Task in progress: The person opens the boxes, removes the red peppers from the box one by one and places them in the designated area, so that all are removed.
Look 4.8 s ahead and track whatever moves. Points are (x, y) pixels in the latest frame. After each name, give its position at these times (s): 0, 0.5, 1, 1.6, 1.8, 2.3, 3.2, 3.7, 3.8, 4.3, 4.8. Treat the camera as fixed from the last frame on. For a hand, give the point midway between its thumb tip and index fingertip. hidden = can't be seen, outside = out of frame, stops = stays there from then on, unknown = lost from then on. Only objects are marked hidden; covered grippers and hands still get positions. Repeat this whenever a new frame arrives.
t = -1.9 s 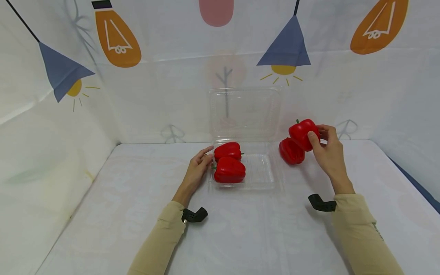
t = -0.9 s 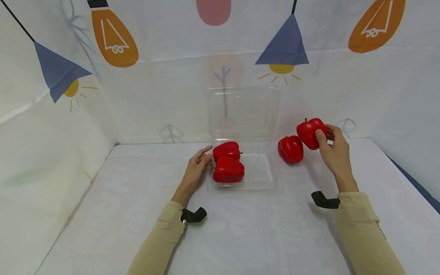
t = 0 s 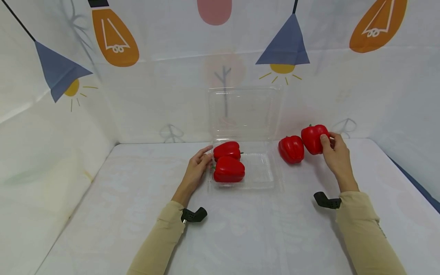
right hand: (331, 133) (330, 137) (331, 140) (333, 142) (333, 142) (333, 142) (342, 134) (334, 127) (332, 128) (316, 129) (292, 138)

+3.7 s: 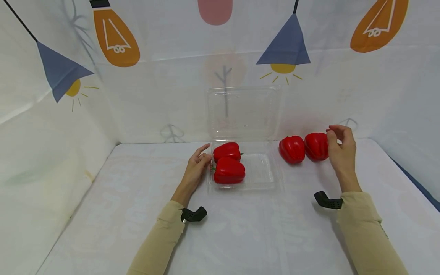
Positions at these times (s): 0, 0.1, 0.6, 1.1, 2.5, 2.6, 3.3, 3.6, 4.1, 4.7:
right hand: (335, 127) (333, 128) (317, 129) (293, 138) (244, 170) (242, 172) (239, 175) (234, 176) (227, 176) (230, 172)

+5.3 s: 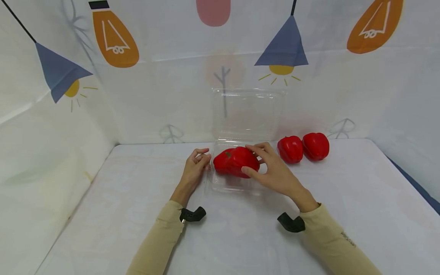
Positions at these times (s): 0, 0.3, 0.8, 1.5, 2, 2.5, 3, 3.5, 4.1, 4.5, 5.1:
red bell pepper: (243, 162) (252, 157) (266, 154) (278, 151) (284, 151) (289, 155) (293, 158) (299, 166) (302, 171) stops
right hand: (246, 161) (256, 155) (274, 149) (287, 145) (294, 145) (300, 150) (303, 153) (308, 161) (308, 166) stops

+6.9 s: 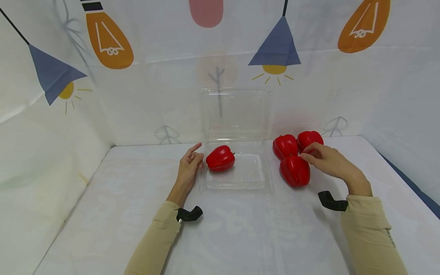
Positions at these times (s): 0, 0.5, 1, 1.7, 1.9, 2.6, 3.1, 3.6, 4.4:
red bell pepper: (221, 158) (221, 158) (221, 158) (221, 158) (221, 158) (221, 158) (220, 159) (224, 159) (233, 159)
right hand: (306, 157) (303, 149) (282, 154) (252, 161) (246, 161) (232, 158) (227, 158) (227, 158) (236, 157)

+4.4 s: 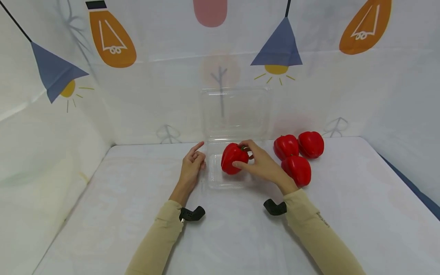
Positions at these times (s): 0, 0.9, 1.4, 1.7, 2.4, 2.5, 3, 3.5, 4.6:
red bell pepper: (234, 158) (249, 160) (257, 159) (261, 158) (273, 155) (275, 155) (283, 154) (293, 154) (311, 155)
right hand: (237, 157) (254, 160) (264, 158) (268, 156) (279, 152) (280, 150) (287, 149) (297, 147) (317, 147)

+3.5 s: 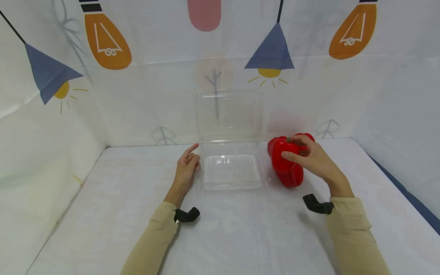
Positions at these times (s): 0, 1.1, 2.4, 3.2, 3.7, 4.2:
red bell pepper: (285, 155) (303, 156) (313, 161) (317, 165) (318, 170) (316, 171)
right hand: (290, 148) (309, 148) (320, 152) (324, 158) (324, 162) (322, 163)

